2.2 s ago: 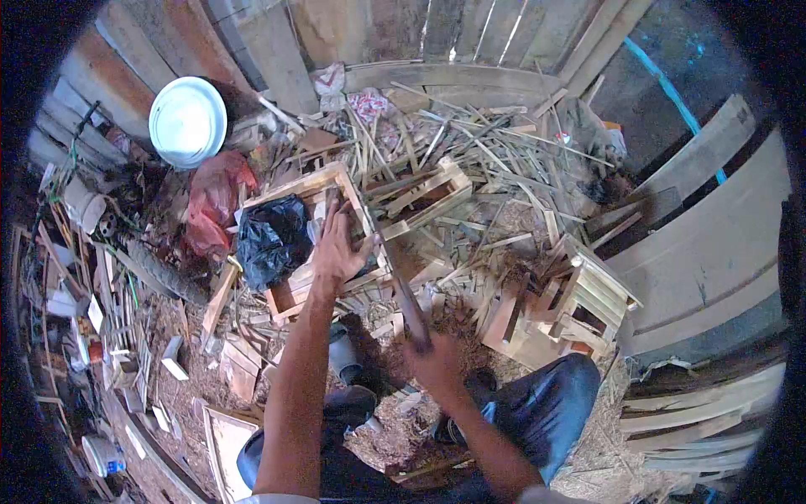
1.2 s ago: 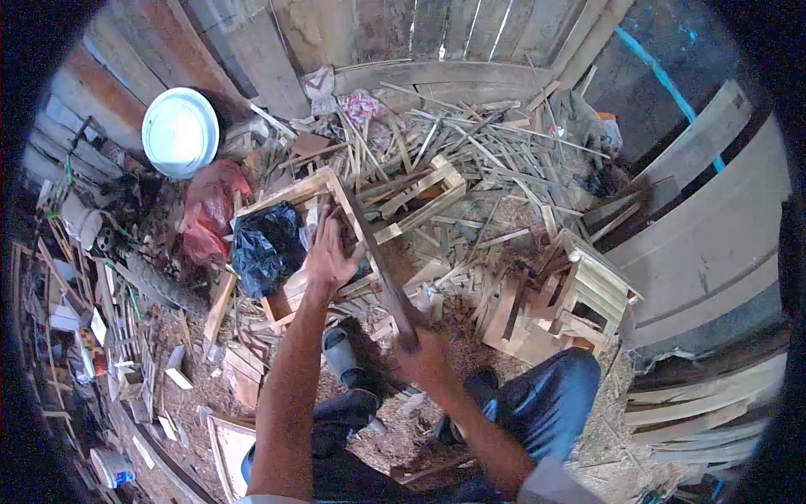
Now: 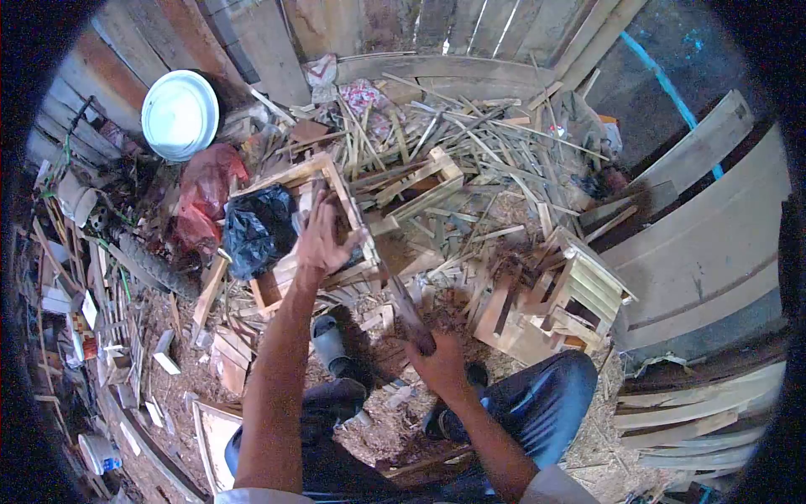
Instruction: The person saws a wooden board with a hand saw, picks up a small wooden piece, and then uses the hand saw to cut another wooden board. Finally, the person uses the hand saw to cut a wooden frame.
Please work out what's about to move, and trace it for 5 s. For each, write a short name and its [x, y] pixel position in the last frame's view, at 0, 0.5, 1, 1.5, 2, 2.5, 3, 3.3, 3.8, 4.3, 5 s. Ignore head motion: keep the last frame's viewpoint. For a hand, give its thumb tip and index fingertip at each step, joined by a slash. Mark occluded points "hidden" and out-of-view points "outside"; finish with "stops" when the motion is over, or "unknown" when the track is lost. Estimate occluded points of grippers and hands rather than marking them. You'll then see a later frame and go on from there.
hand saw with wooden handle: [394, 285] [373, 242] [395, 300] [392, 300] [382, 263] [408, 310] [391, 289] [394, 284] [395, 287] [383, 265] [371, 240]
small pale wooden slat: [349, 239] [342, 239] [339, 239] [342, 238] [345, 234] [298, 262] [294, 254] [294, 264] [290, 264] [302, 242] [302, 237]
left hand: [363, 227]/[334, 196] [361, 229]/[329, 195] [360, 227]/[334, 198] [361, 230]/[336, 197] [359, 226]/[340, 196] [360, 229]/[345, 201] [358, 221]/[345, 195] [355, 228]/[336, 196] [348, 222]/[321, 187] [334, 193]/[305, 181] [338, 197]/[309, 182]
right hand: [400, 337]/[411, 339] [381, 306]/[392, 309] [404, 337]/[414, 332] [393, 332]/[406, 333] [398, 331]/[407, 334] [406, 359]/[417, 363] [404, 353]/[419, 364] [413, 354]/[426, 360] [413, 347]/[425, 355] [386, 332]/[403, 337] [376, 276]/[384, 275]

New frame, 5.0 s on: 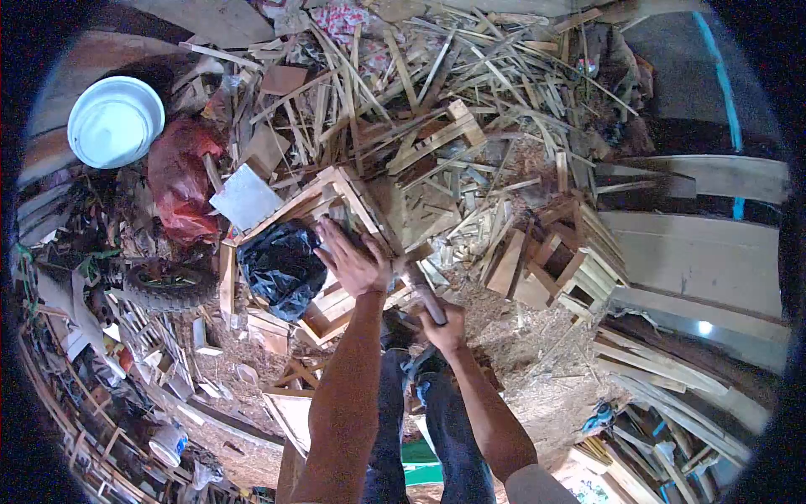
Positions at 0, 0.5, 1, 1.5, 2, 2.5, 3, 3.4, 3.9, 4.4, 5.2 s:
hand saw with wooden handle: [405, 262] [439, 324] [441, 341] [435, 336] [416, 328] [442, 324] [404, 263] [414, 262] [449, 341] [442, 339] [404, 263]
right hand: [419, 307]/[425, 302] [453, 380]/[457, 379] [458, 416]/[466, 412] [449, 415]/[460, 414] [418, 418]/[429, 408] [456, 391]/[468, 397] [411, 320]/[423, 316] [428, 319]/[434, 322] [465, 402]/[471, 405] [455, 401]/[465, 404] [419, 323]/[423, 306]

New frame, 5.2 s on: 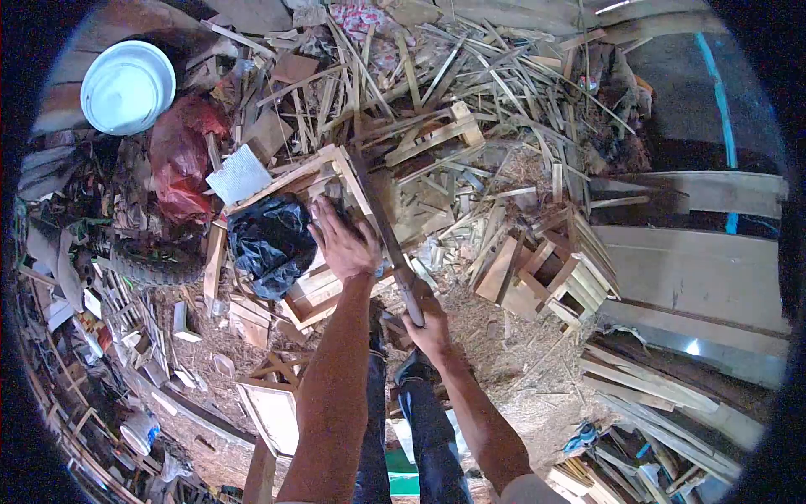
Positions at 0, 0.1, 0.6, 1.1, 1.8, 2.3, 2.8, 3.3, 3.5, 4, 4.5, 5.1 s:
hand saw with wooden handle: [394, 252] [399, 259] [427, 325] [403, 273] [421, 290] [410, 288] [398, 260] [428, 330] [412, 285] [442, 273] [445, 235] [539, 291]
small pale wooden slat: [327, 281] [328, 281] [328, 282] [326, 278] [330, 281] [327, 281] [328, 279] [330, 283] [328, 282] [328, 280] [340, 288] [496, 334]
left hand: [361, 216]/[321, 194] [359, 216]/[320, 194] [360, 218]/[320, 195] [362, 219]/[322, 194] [364, 221]/[323, 197] [364, 223]/[324, 197] [363, 221]/[323, 196] [362, 221]/[324, 196] [363, 220]/[324, 195] [362, 218]/[323, 196] [378, 266]/[370, 244] [495, 339]/[499, 326]
right hand: [405, 315]/[411, 298] [407, 312]/[413, 299] [434, 390]/[441, 392] [397, 337]/[402, 330] [428, 355]/[436, 367] [408, 344]/[418, 356] [408, 309]/[412, 304] [432, 393]/[440, 400] [413, 350]/[420, 354] [435, 330]/[439, 337] [428, 278]/[435, 280] [515, 351]/[525, 345]

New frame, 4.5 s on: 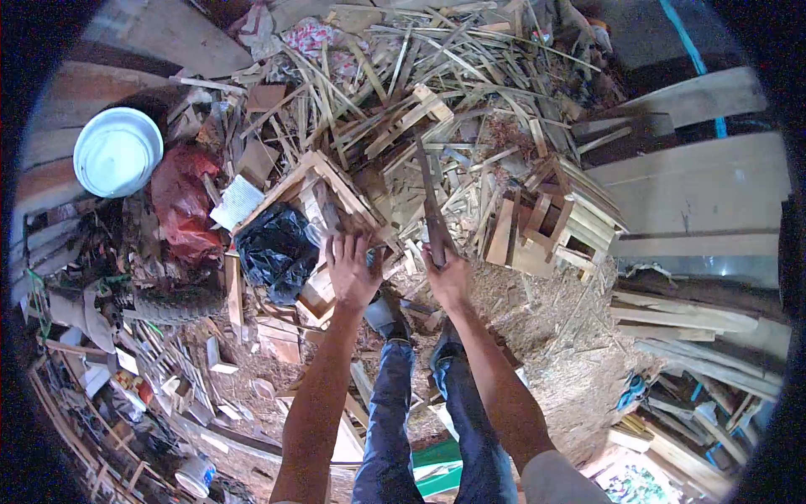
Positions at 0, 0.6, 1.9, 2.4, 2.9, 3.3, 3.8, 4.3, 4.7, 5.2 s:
hand saw with wooden handle: [431, 204] [531, 232] [623, 250] [619, 250] [619, 251] [621, 249] [619, 244] [618, 245] [618, 246] [633, 272]
small pale wooden slat: [343, 273] [500, 285] [597, 253] [584, 246] stops
left hand: [374, 245]/[361, 227] [500, 289]/[502, 276] [590, 243]/[598, 235] [568, 229]/[562, 223] stops
right hand: [424, 247]/[432, 249] [525, 298]/[534, 290] [607, 266]/[608, 265] [603, 262]/[601, 261] [602, 261]/[602, 260] [604, 260]/[604, 259] [600, 259]/[601, 259] [600, 258]/[600, 259] [601, 260]/[601, 258] [617, 289]/[612, 289]

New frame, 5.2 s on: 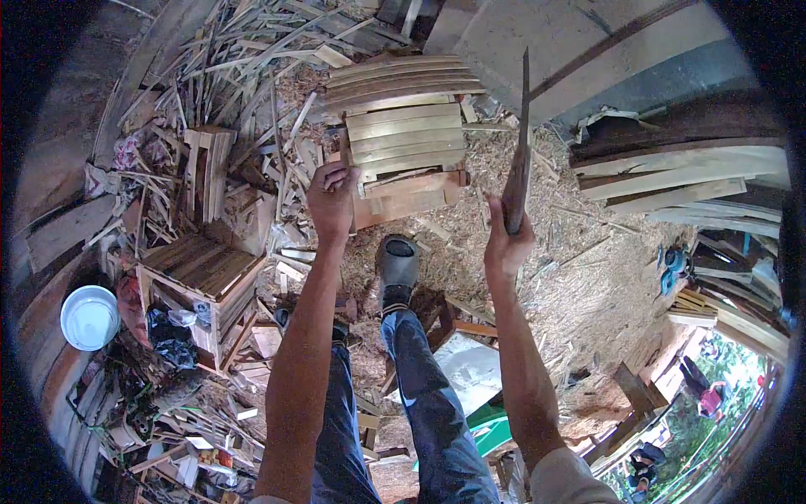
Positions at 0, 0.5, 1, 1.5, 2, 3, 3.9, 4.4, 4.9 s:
hand saw with wooden handle: [521, 149] [520, 153] [527, 164] [512, 128] [499, 119] [500, 117] [502, 118] [509, 189] [495, 229]
small pale wooden slat: [411, 163] [410, 169] [389, 159] [414, 185] [408, 164] [410, 161] [443, 157] [457, 155] [456, 163]
left hand: [357, 168]/[347, 163] [415, 173]/[428, 153] [379, 148]/[373, 145] [355, 178]/[347, 182] [359, 175]/[351, 168] [356, 174]/[353, 164] [427, 119]/[417, 91] [441, 110]/[429, 80] [445, 115]/[430, 82]
right hand: [496, 196]/[496, 196] [493, 198]/[491, 201] [481, 207]/[491, 199] [471, 167]/[485, 162] [462, 159]/[472, 154] [458, 158]/[471, 153] [460, 159]/[472, 153] [501, 237]/[495, 250] [504, 282]/[490, 304]

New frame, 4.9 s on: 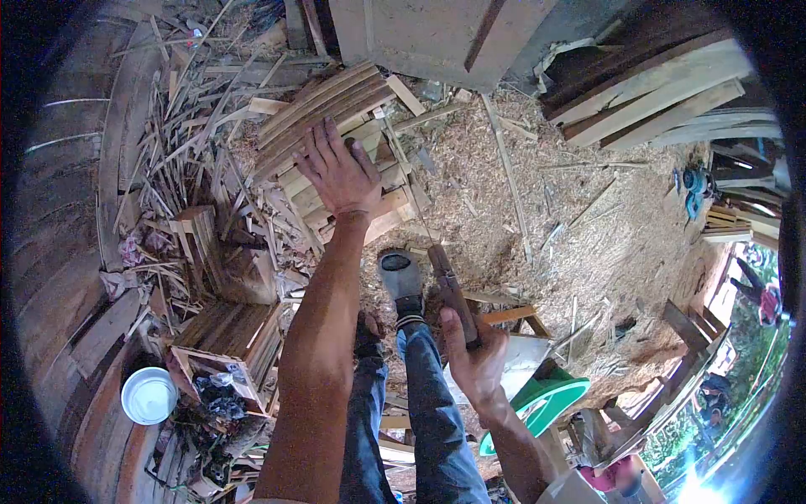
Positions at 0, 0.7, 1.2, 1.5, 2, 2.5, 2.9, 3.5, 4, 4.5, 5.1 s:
hand saw with wooden handle: [435, 249] [419, 229] [410, 187] [418, 208] [417, 206] [439, 255] [435, 244] [454, 269] [418, 208] [440, 264] [488, 201]
right hand: [450, 307]/[451, 326] [433, 286]/[439, 308] [431, 254]/[439, 284] [436, 261]/[439, 287] [436, 279]/[443, 299] [446, 294]/[449, 312] [454, 301]/[456, 320] [459, 322]/[463, 303] [441, 283]/[439, 288] [455, 326]/[459, 309] [468, 265]/[464, 268]

